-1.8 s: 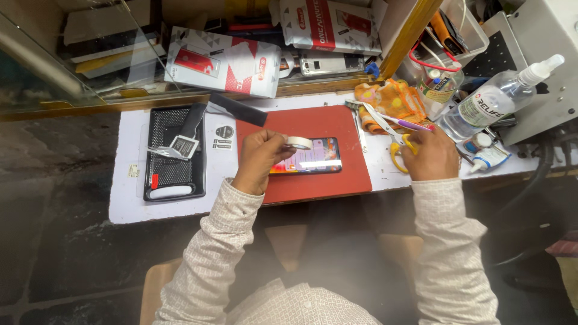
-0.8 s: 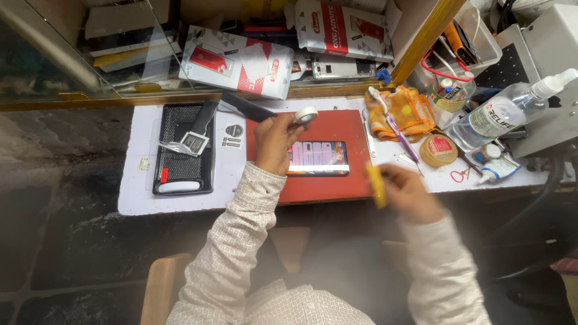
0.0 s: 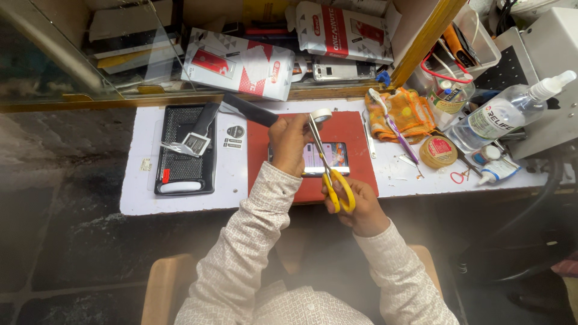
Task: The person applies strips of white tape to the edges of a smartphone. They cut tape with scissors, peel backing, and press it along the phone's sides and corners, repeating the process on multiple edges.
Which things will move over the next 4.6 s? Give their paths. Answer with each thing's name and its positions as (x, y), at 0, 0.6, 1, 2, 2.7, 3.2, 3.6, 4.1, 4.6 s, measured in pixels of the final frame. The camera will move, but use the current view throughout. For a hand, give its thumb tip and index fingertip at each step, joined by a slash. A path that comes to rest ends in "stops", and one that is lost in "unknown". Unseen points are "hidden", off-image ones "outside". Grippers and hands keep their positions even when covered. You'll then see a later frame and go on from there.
smartphone: (311, 159) (311, 159) (311, 159) (311, 159) (311, 159) (309, 156) (318, 137) (326, 146) (327, 145)
yellow-handled scissors: (329, 172) (393, 145) (421, 125) (409, 150) stops
white tape roll: (320, 116) (386, 95) (397, 122) stops
small piece of white tape: hidden hidden (354, 107) (346, 119) (351, 122) (350, 123) (349, 130) (348, 141) (348, 144)
left hand: (304, 115)/(305, 122) (367, 93)/(369, 101) (348, 105)/(351, 110) (333, 124)/(342, 121) (304, 129)/(296, 115) (296, 158)/(270, 151) (315, 134)/(309, 122) (315, 151)/(324, 127) (324, 150)/(324, 127)
right hand: (337, 182)/(327, 191) (399, 159)/(392, 161) (420, 139)/(437, 136) (356, 124)/(354, 121) (353, 127)/(352, 127) (337, 169)/(353, 128) (368, 146)/(377, 127) (357, 140)/(355, 141) (354, 144)/(353, 146)

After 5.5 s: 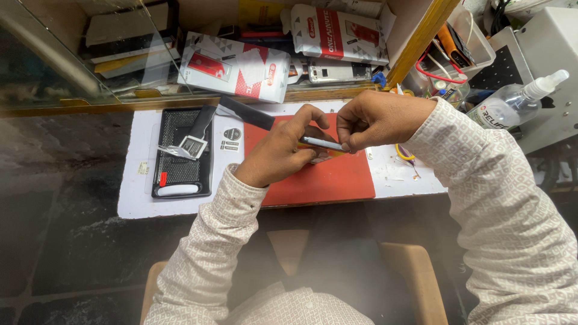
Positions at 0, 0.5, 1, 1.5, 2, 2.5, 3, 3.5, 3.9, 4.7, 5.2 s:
smartphone: (322, 146) (322, 146) (322, 147) (322, 147) (320, 152) (317, 146) (318, 147) (319, 146) (319, 147) (296, 150) (297, 161)
small piece of white tape: (344, 146) (345, 147) (345, 148) (344, 150) (342, 158) hidden hidden hidden hidden hidden hidden
left hand: (323, 150)/(320, 129) (322, 152)/(321, 128) (322, 151)/(321, 129) (320, 153)/(322, 129) (313, 157)/(321, 133) (316, 152)/(317, 130) (314, 152)/(316, 129) (316, 152)/(318, 129) (315, 154)/(317, 130) (278, 134)/(272, 123) (276, 189)/(264, 142)
right hand: (347, 149)/(351, 147) (349, 151)/(352, 148) (350, 150)/(353, 150) (348, 152)/(350, 150) (343, 156)/(342, 132) (343, 148)/(345, 140) (342, 151)/(331, 140) (336, 148)/(339, 142) (353, 150)/(341, 143) (306, 184)/(326, 131) (320, 189)/(326, 125)

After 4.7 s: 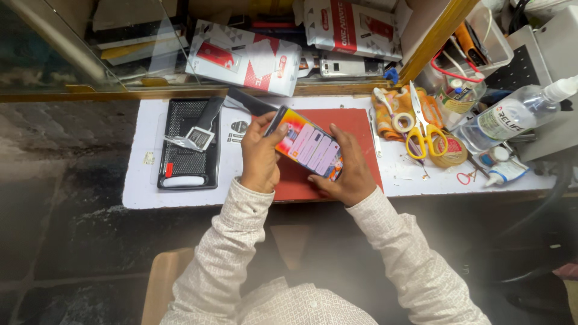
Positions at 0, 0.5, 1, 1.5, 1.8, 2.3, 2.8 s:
left hand: (284, 127)/(277, 115) (280, 182)/(268, 134) (280, 185)/(269, 140) (252, 216)/(240, 204) (174, 248)/(145, 243) (177, 242)/(154, 240) (266, 178)/(261, 162)
right hand: (311, 178)/(333, 125) (325, 184)/(333, 119) (326, 182)/(326, 136) (402, 230)/(405, 220) (414, 279)/(433, 264) (404, 257)/(420, 250) (366, 182)/(369, 169)

